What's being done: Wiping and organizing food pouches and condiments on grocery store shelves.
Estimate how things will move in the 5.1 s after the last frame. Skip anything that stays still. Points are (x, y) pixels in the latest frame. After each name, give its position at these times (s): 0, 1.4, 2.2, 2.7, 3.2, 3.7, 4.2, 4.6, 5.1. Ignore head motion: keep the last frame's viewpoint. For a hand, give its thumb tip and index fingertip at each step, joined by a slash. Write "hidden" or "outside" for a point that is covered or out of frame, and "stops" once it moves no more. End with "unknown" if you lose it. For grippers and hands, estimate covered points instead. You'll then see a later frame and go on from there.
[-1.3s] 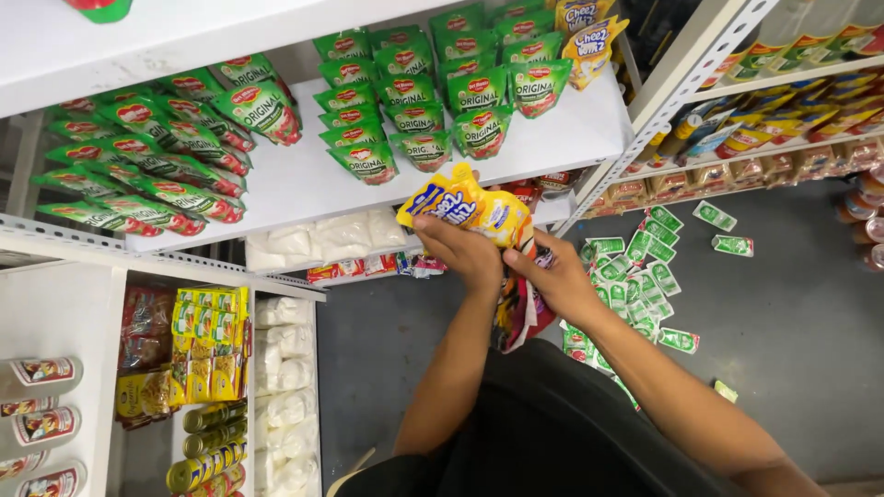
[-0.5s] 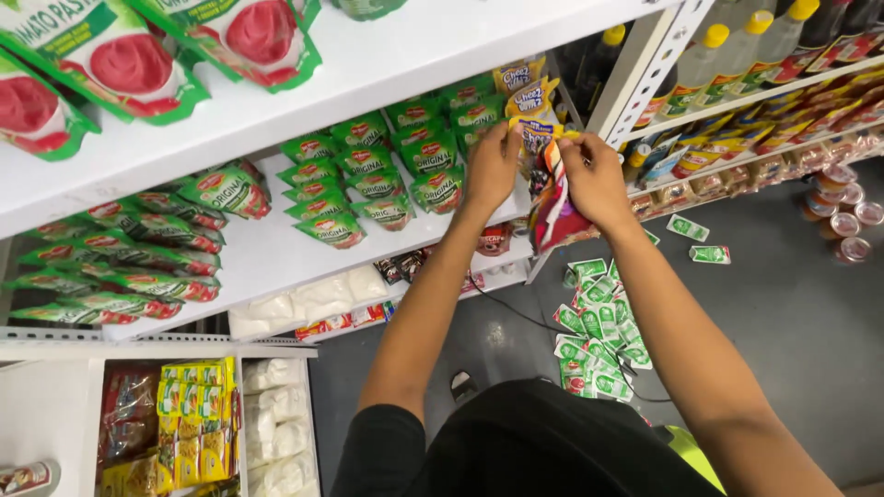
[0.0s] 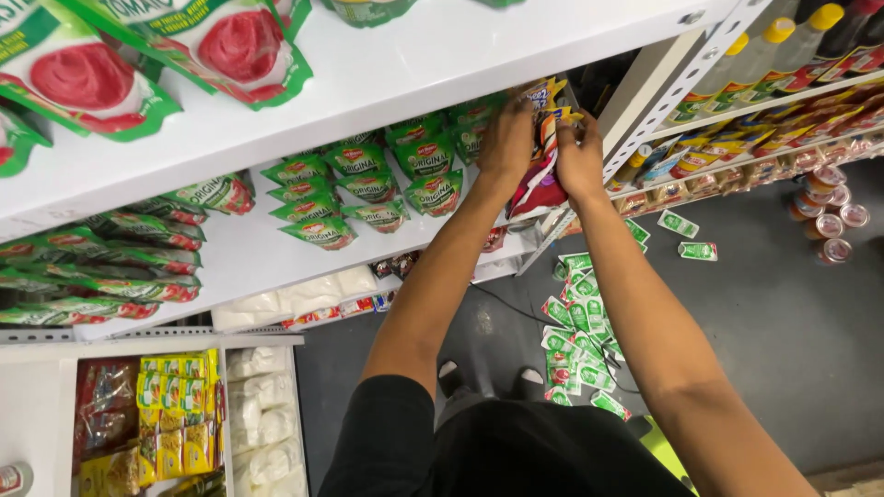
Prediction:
yellow Cheez Whiz pouch: (547, 116) hidden hidden hidden hidden hidden (601, 164) stops
yellow Cheez Whiz pouch: hidden outside outside outside outside (382, 495) (519, 417) (564, 347) (547, 325)
multicolored wiping cloth: (539, 179) (484, 440) outside outside outside outside outside (689, 409) (591, 400)
left hand: (528, 109)/(528, 104) outside outside outside outside outside outside/(555, 455) (515, 388)/(557, 342) (515, 362)/(522, 313)
right hand: (557, 121)/(575, 111) (456, 409)/(454, 420) outside outside outside outside (612, 496)/outside (732, 388)/(717, 342) (578, 381)/(557, 351)

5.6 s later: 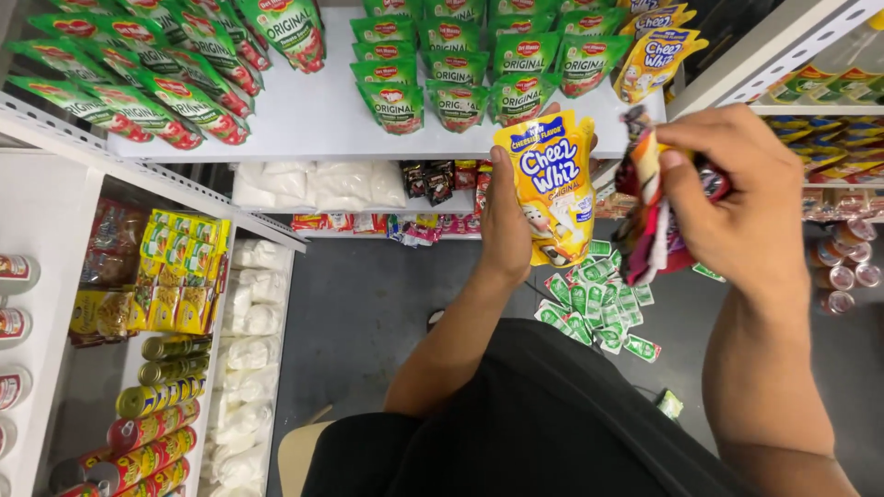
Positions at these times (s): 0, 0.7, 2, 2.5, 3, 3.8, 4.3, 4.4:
yellow Cheez Whiz pouch: (551, 188) (552, 208) (516, 211) (462, 220) (471, 242) (478, 243) (454, 212) (439, 205)
multicolored wiping cloth: (659, 204) (586, 207) (583, 216) (503, 235) (518, 218) (536, 221) (510, 229) (512, 262)
left hand: (494, 154)/(543, 136) (496, 174)/(550, 147) (478, 178)/(515, 132) (424, 195)/(463, 218) (427, 209)/(460, 228) (453, 205)/(473, 220) (413, 186)/(451, 191) (390, 183)/(426, 174)
right hand: (672, 158)/(660, 134) (570, 184)/(560, 156) (571, 186)/(571, 156) (480, 217)/(455, 193) (488, 207)/(472, 142) (511, 197)/(506, 173) (480, 188)/(468, 164) (480, 229)/(468, 209)

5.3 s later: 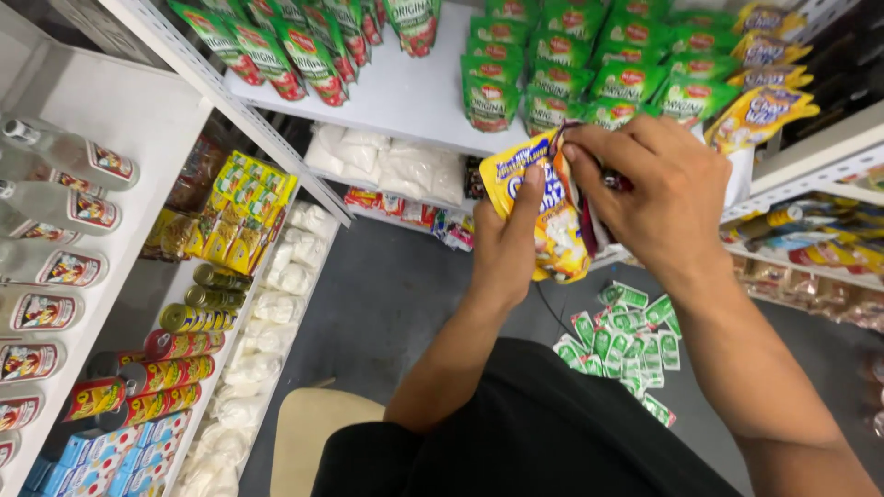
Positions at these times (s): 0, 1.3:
yellow Cheez Whiz pouch: (548, 207) (501, 199)
multicolored wiping cloth: (594, 200) (550, 251)
left hand: (533, 177)/(555, 201) (449, 179)/(501, 174)
right hand: (579, 151)/(577, 135) (516, 218)/(496, 206)

